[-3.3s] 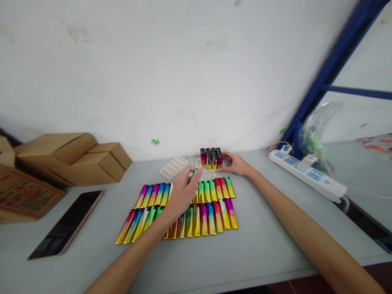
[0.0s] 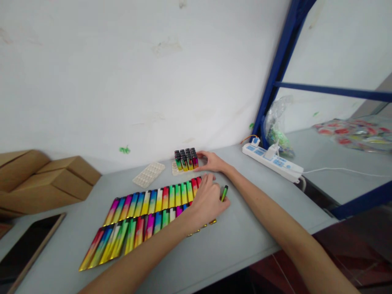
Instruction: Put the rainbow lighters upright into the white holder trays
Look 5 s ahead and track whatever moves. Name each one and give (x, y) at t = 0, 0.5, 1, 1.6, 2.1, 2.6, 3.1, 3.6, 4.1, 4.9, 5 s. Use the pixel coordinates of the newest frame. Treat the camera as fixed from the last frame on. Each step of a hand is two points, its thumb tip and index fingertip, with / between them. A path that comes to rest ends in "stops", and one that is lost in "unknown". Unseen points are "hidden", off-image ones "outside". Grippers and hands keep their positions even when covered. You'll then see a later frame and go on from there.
green and gold lighter: (224, 194) (196, 178) (172, 192) (176, 192) (165, 164) (178, 163) (179, 163) (179, 166) stops
magenta and gold lighter: (208, 211) (208, 211) (208, 211) (208, 211) (208, 211) (208, 211) (208, 211) (208, 211) (215, 209) (224, 200) (214, 193)
left hand: (225, 196)/(220, 200) (202, 183)/(203, 176) (174, 178)/(171, 202) (173, 178)/(177, 201) (168, 162)/(170, 158) (182, 162)/(175, 161) (185, 165)/(177, 167) (200, 191)/(199, 184) (225, 223)/(220, 213) (228, 202)/(224, 209) (220, 195)/(218, 202)

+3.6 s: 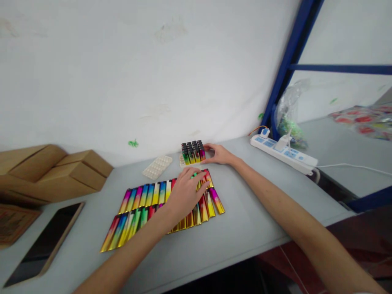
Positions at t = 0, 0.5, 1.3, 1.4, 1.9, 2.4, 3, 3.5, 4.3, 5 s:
magenta and gold lighter: (217, 200) (222, 201) (232, 191) (222, 185) (175, 179) (174, 182) (174, 148) (179, 149) stops
left hand: (208, 183)/(206, 176) (233, 213)/(228, 204) (236, 193)/(232, 201) (228, 186)/(226, 194) (183, 173)/(177, 190) (182, 175)/(176, 190) (179, 148)/(176, 146) (181, 149)/(180, 145) (182, 156)/(180, 148) (211, 187)/(210, 177)

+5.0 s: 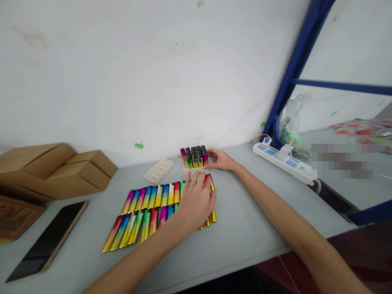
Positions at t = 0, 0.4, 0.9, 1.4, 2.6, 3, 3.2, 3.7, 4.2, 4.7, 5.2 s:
red and gold lighter: (211, 182) (223, 190) (225, 190) (205, 175) (184, 184) (173, 161) (183, 156) stops
red and gold lighter: (204, 184) (204, 184) (204, 184) (204, 184) (204, 184) (204, 184) (204, 184) (204, 184) (204, 184) (204, 184) (219, 180)
left hand: (214, 192)/(213, 182) (227, 200)/(229, 193) (228, 188)/(221, 189) (210, 176)/(213, 177) (191, 179)/(188, 186) (177, 155)/(176, 157) (184, 154)/(180, 154) (184, 157)/(185, 155) (184, 157)/(180, 157) (213, 192)/(211, 189) (219, 189)/(225, 190)

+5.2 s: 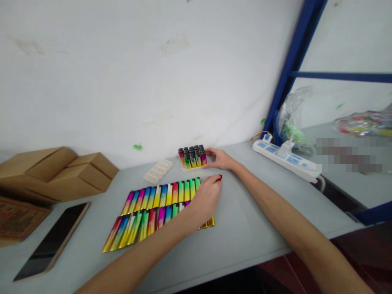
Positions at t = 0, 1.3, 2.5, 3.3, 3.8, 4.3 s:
red and gold lighter: (217, 180) (178, 181) (171, 160) (181, 158) stops
left hand: (218, 189)/(224, 189) (182, 176)/(184, 193) (175, 160)/(175, 159) (183, 159)/(180, 154) (184, 160)/(181, 158) (184, 162)/(181, 161)

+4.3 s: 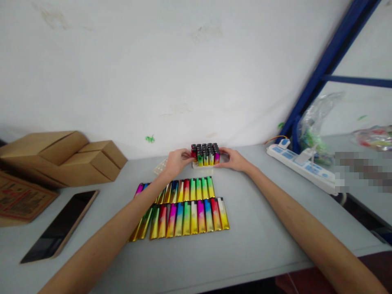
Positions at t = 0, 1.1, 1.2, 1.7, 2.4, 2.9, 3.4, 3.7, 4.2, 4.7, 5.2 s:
silver and gold lighter: (224, 213) (238, 210) (238, 202) (211, 181) (196, 180) (196, 179) (188, 155) (194, 155) stops
green and gold lighter: (211, 187) (211, 187) (211, 187) (211, 187) (211, 187) (211, 187) (211, 187) (211, 187) (211, 187) (211, 187) (224, 188)
left hand: (197, 159)/(193, 158) (245, 216)/(243, 204) (246, 212)/(246, 196) (220, 181)/(217, 191) (205, 177)/(193, 194) (206, 174)/(198, 188) (192, 155)/(187, 153) (195, 157)/(192, 152) (197, 159)/(193, 156) (210, 189)/(211, 183) (229, 183)/(221, 182)

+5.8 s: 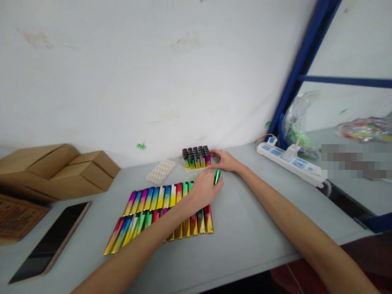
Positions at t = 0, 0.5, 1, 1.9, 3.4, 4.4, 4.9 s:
green and gold lighter: (217, 177) (190, 181) (190, 185) (180, 161) (186, 162) stops
red and gold lighter: (208, 219) (208, 219) (208, 219) (208, 219) (208, 219) (221, 208) (221, 197)
left hand: (221, 176)/(218, 183) (200, 174)/(191, 192) (196, 179)/(188, 195) (183, 162)/(180, 160) (189, 166)/(183, 164) (229, 205)/(209, 194) (225, 201)/(219, 202)

